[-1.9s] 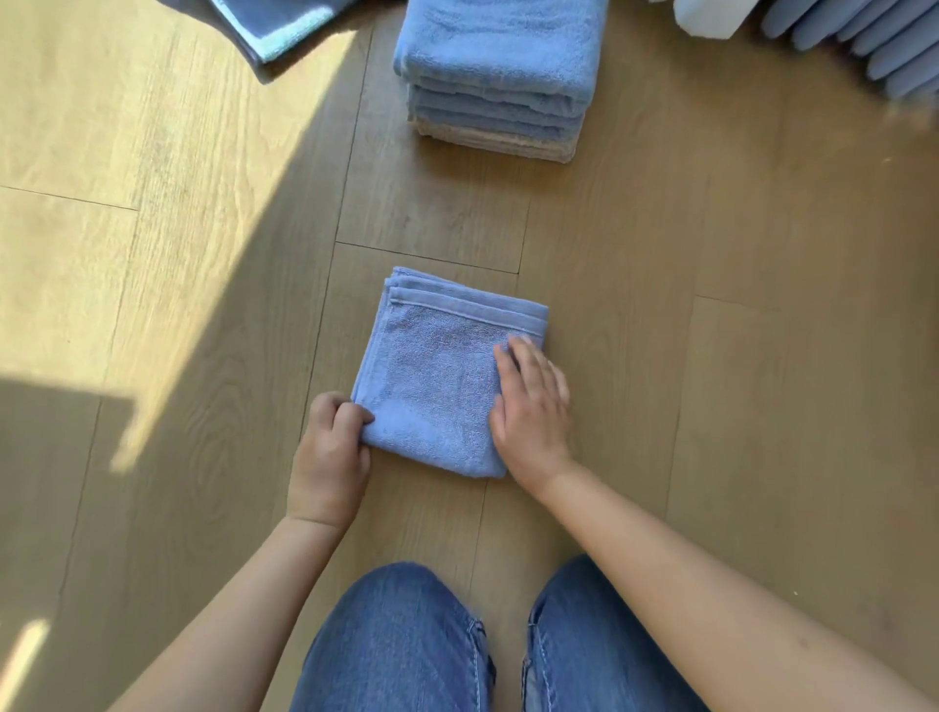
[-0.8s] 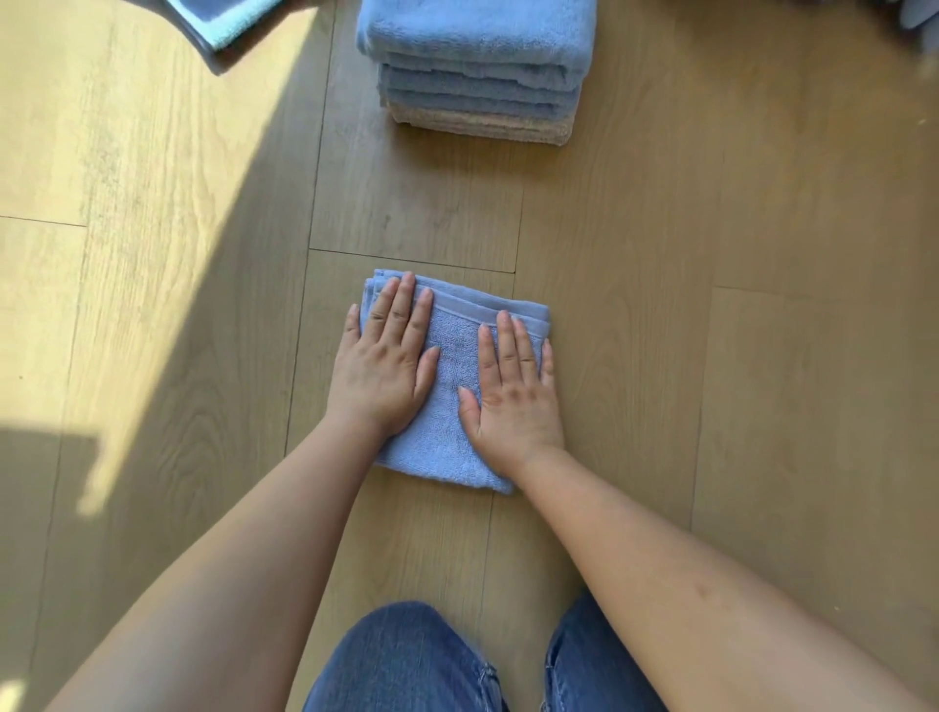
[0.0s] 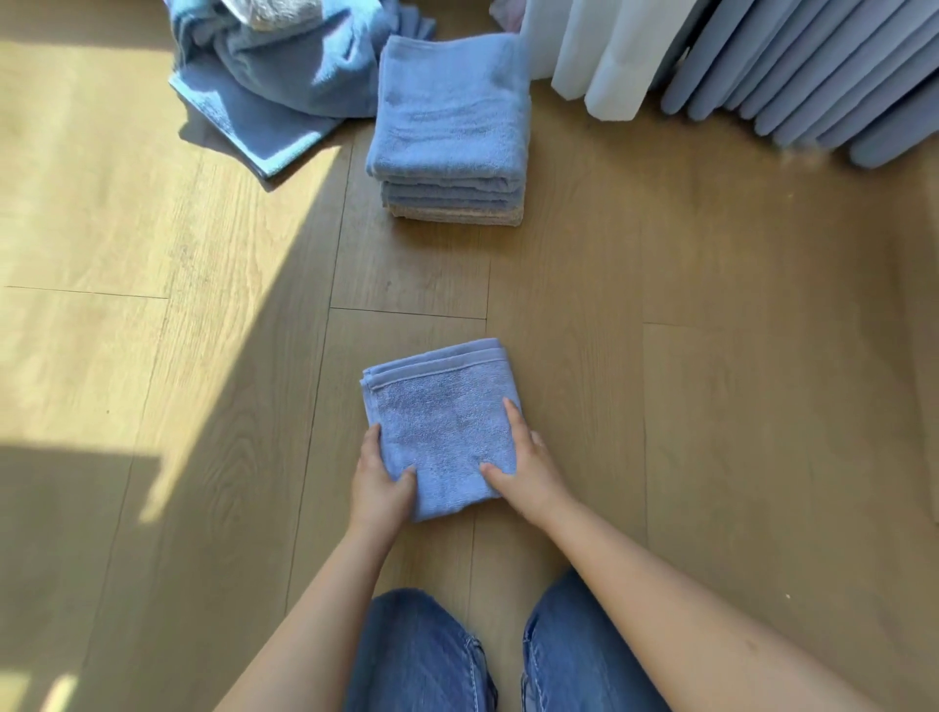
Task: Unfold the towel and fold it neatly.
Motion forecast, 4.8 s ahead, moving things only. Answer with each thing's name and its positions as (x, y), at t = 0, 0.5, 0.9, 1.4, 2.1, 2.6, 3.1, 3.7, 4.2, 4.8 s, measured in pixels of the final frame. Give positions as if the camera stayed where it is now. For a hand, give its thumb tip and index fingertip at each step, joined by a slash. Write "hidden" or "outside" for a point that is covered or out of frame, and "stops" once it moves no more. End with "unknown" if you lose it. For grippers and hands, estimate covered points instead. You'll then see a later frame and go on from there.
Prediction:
folded blue towel: (443, 427) (475, 379) (470, 200) (457, 34) (453, 78) (458, 75) (449, 81) stops
beige striped towel: (274, 12) (274, 12) (274, 12) (274, 12) (274, 12) (274, 12) (274, 12) (274, 12) (274, 12) outside
left hand: (412, 469)/(377, 425) (416, 444)/(435, 391) (391, 263)/(418, 204) (365, 72)/(405, 18) (362, 126)/(376, 110) (377, 107)/(389, 73) (340, 133)/(311, 68) (165, 74)/(113, 7) (182, 31)/outside (198, 59)/(160, 13)
right hand: (478, 463)/(502, 394) (511, 413)/(518, 355) (511, 240)/(524, 172) (508, 70)/(514, 4) (504, 107)/(524, 74) (503, 146)/(517, 85) (453, 136)/(456, 95) (292, 82)/(306, 45) (271, 32)/(262, 4) (278, 14)/(271, 19)

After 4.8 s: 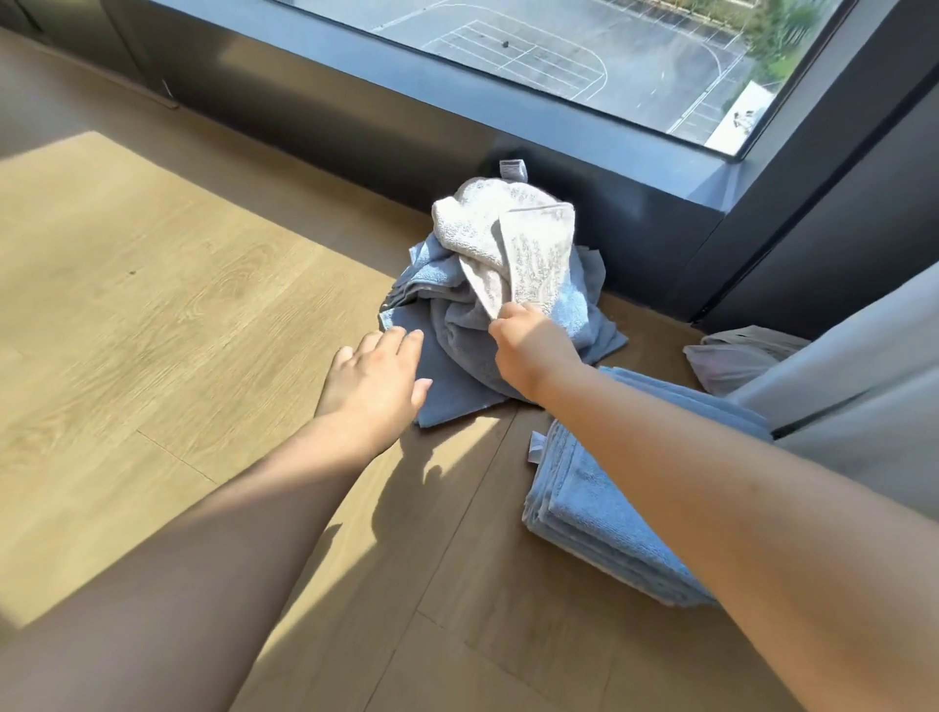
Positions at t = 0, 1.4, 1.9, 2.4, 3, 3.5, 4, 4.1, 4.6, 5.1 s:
beige striped towel: (508, 245) (502, 682) outside outside outside outside outside outside outside outside
left hand: (429, 366)/(416, 315) (281, 515)/(315, 501) outside outside outside outside outside outside/(500, 706) (535, 658)/(516, 605) outside
right hand: (513, 338)/(502, 331) outside unknown

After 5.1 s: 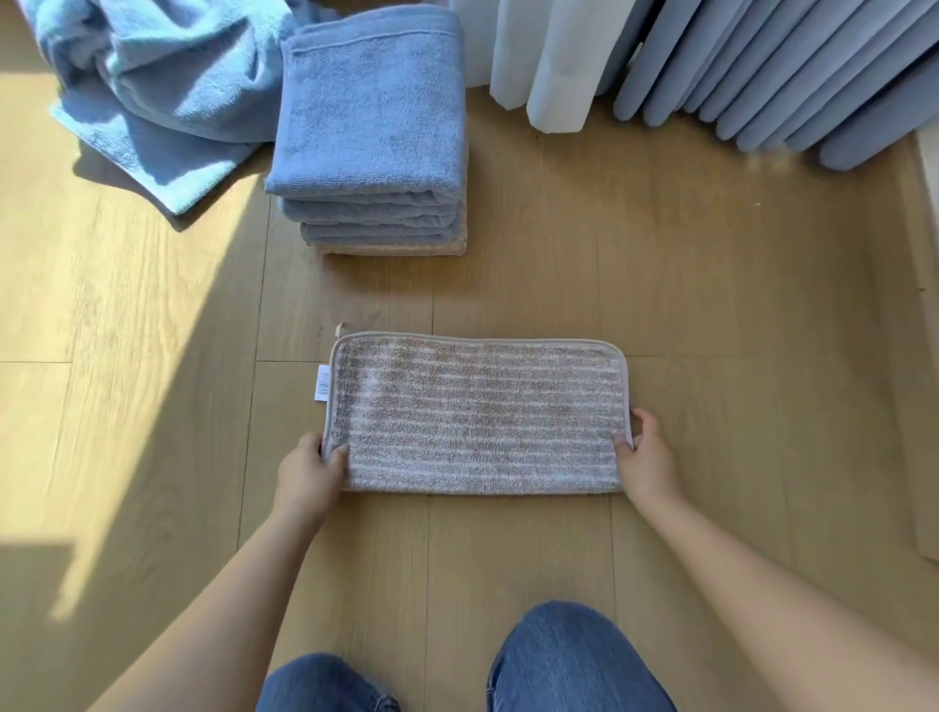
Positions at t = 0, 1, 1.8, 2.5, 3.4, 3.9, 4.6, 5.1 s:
beige striped towel: (478, 414) (478, 409) (481, 411) (481, 415) (519, 426) (473, 436) (473, 422) (478, 418)
left hand: (339, 448)/(327, 448) (382, 373)/(343, 328) (511, 450)/(536, 403) (599, 498)/(616, 478) (587, 482)/(587, 422) (410, 496)/(414, 496) (477, 415)/(467, 367) (424, 409)/(390, 366)
right hand: (618, 437)/(637, 408) (569, 393)/(604, 349) (616, 360)/(630, 332) (607, 371)/(602, 368) (622, 342)/(625, 315) (406, 333)/(425, 315) (481, 401)/(491, 361) (503, 412)/(529, 357)

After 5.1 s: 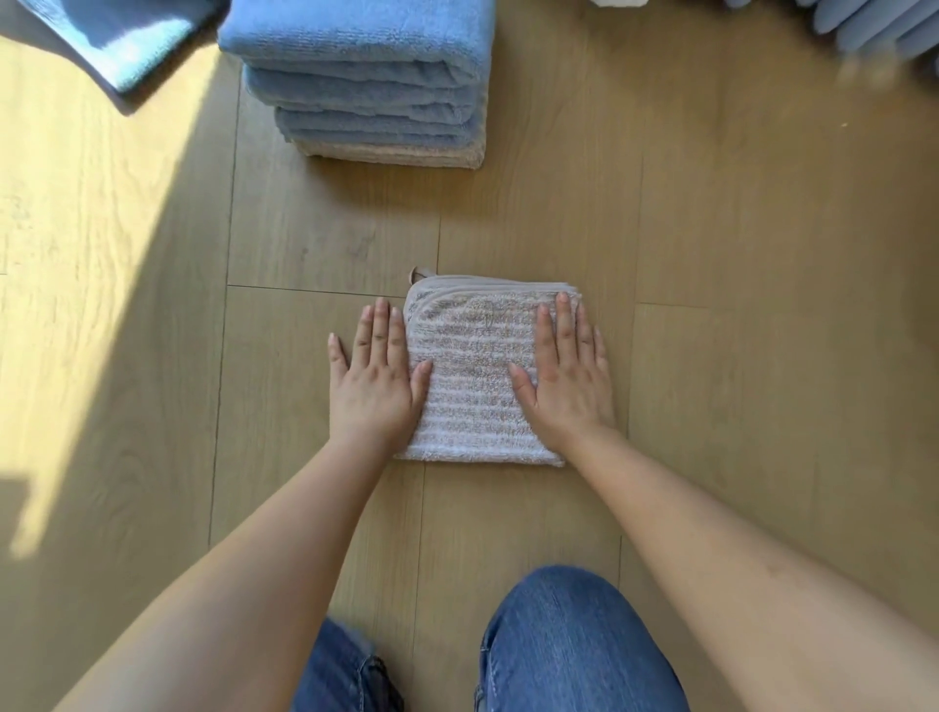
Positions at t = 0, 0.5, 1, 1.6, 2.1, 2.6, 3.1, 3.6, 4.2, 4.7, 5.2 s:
beige striped towel: (487, 368) (484, 379) (473, 416) (418, 275) outside outside outside stops
pile of loose blue towels: (120, 37) (120, 37) (120, 37) (120, 37) (120, 37) (120, 37) (120, 37) (120, 37) (120, 37) outside outside
left hand: (424, 354)/(387, 301) (434, 427)/(391, 374) (405, 436)/(393, 371) (310, 302)/(321, 232) outside (249, 2)/outside outside (93, 118)/(56, 94) (50, 159)/outside (102, 111)/(67, 19) (115, 190)/(116, 152)
right hand: (516, 363)/(551, 300) (535, 449)/(552, 382) (531, 439)/(530, 379) (515, 304)/(520, 212) outside outside outside (408, 170)/(406, 136) (176, 166)/(152, 100) (154, 93)/(132, 62) (140, 192)/(118, 155)

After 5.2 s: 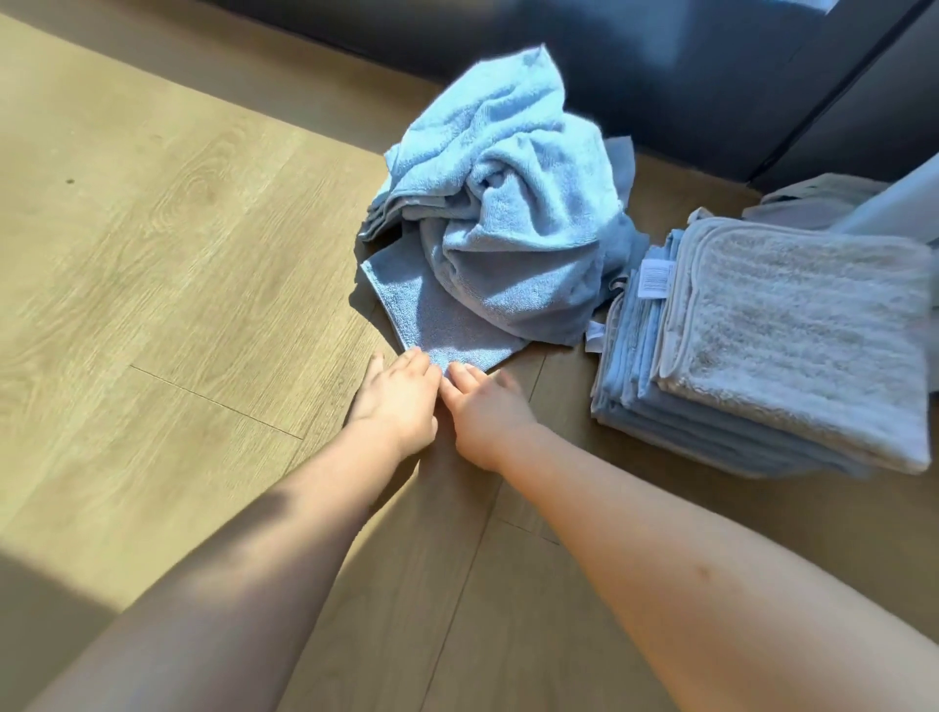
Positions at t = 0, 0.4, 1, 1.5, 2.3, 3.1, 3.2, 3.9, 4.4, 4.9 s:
blue hand towel: (528, 235) (477, 310) (453, 450) (470, 491) (497, 543) outside outside outside outside outside
pile of loose blue towels: (455, 228) (396, 303) (367, 420) (387, 445) stops
left hand: (430, 401)/(436, 365) (393, 478)/(398, 467) outside/(349, 707) (393, 670)/(372, 613) (516, 663)/(497, 579) unknown
right hand: (452, 410)/(437, 368) (474, 483)/(435, 422) (449, 638)/(432, 585) (515, 639)/(503, 578) (702, 554)/(640, 541) outside outside outside outside unknown

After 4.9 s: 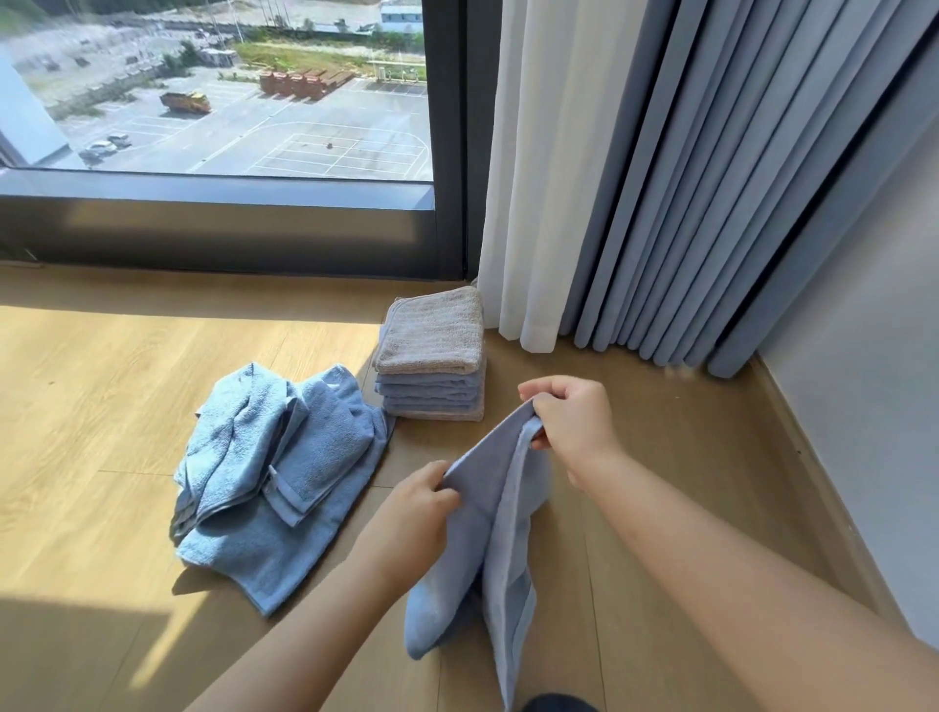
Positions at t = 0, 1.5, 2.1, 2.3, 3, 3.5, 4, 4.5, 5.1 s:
blue hand towel: (484, 536) (468, 528) (476, 533) (489, 538) (527, 556) (527, 574) (523, 575) (516, 553) (489, 492)
left hand: (438, 503)/(444, 503) (426, 488)/(421, 469) (371, 514)/(353, 526) (367, 528)/(378, 539) (427, 560)/(431, 566) (461, 545)/(461, 556) (470, 581)/(473, 582) (418, 522)/(421, 521) (313, 431)/(287, 435)
right hand: (541, 401)/(516, 389) (618, 460)/(602, 449) (637, 431)/(617, 445) (630, 462)/(616, 490) (719, 600)/(704, 605) (680, 615)/(671, 610) (668, 604)/(664, 602) (687, 572)/(686, 582) (689, 437)/(676, 442)

